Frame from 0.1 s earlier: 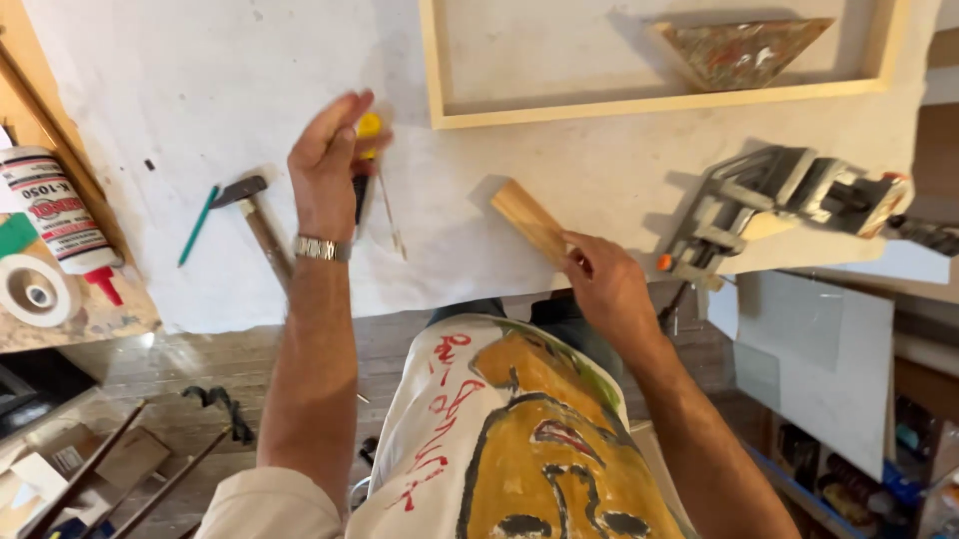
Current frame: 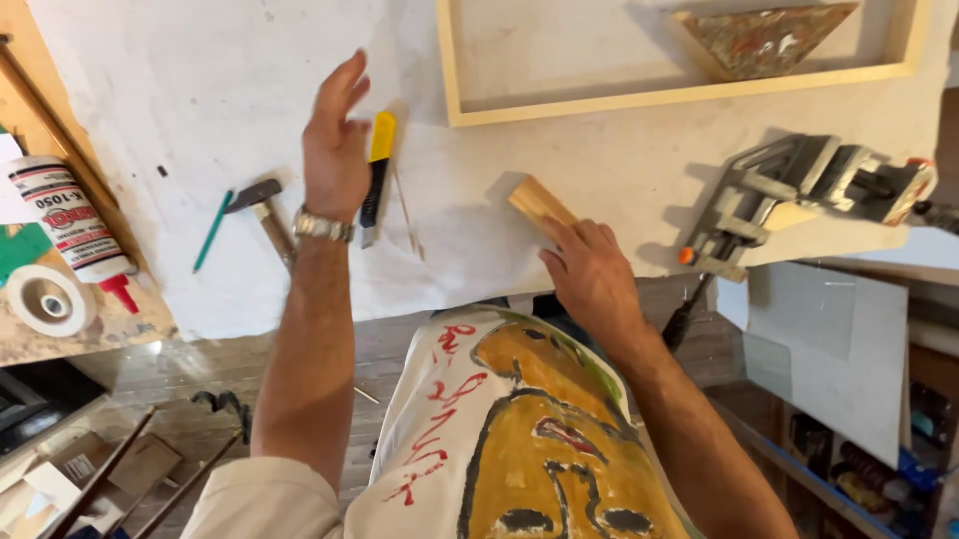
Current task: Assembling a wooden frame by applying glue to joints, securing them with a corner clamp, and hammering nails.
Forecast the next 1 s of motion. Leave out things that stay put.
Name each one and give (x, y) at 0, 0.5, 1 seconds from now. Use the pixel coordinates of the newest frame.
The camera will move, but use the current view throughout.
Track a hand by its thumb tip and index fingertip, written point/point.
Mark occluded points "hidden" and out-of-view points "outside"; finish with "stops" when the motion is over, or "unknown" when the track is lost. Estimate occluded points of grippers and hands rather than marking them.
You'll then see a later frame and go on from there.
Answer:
short mitered wooden piece: (557, 222) (536, 199) (536, 199)
left hand: (353, 135)/(362, 61) (398, 90)/(436, 36) (389, 87)/(432, 28)
right hand: (547, 254)/(547, 218) (456, 168)/(457, 109) (434, 158)/(446, 134)

